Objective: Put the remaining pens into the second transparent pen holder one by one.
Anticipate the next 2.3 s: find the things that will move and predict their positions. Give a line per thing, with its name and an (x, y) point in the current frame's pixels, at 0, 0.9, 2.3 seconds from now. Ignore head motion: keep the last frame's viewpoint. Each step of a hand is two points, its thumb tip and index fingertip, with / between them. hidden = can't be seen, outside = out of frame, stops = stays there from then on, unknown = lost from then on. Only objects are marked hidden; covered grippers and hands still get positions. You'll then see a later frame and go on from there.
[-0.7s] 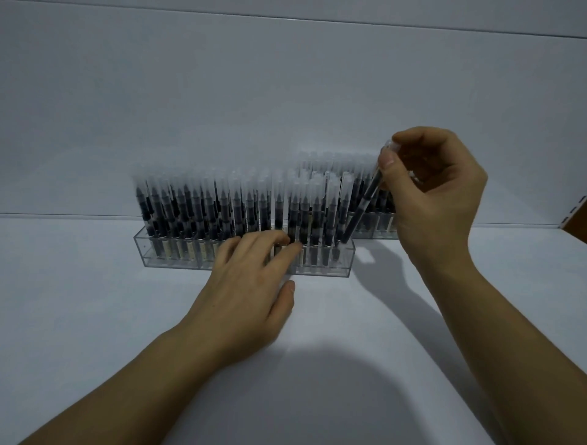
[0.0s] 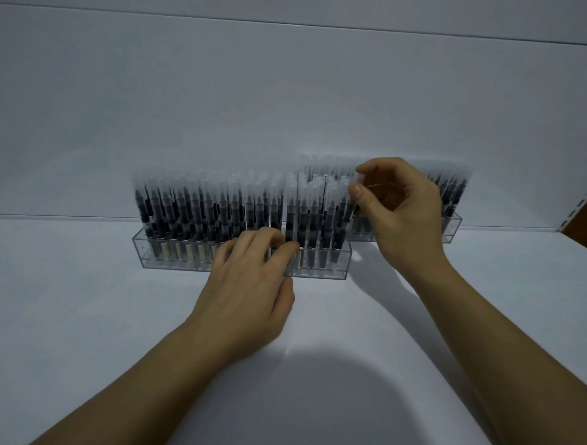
transparent pen holder filled with pens: (242, 251) (216, 249) (198, 221)
left hand: (288, 279)/(293, 247) (260, 270)/(264, 244) (236, 249)/(241, 215)
right hand: (353, 187)/(358, 173) (316, 204)/(314, 182) (306, 235)/(298, 210)

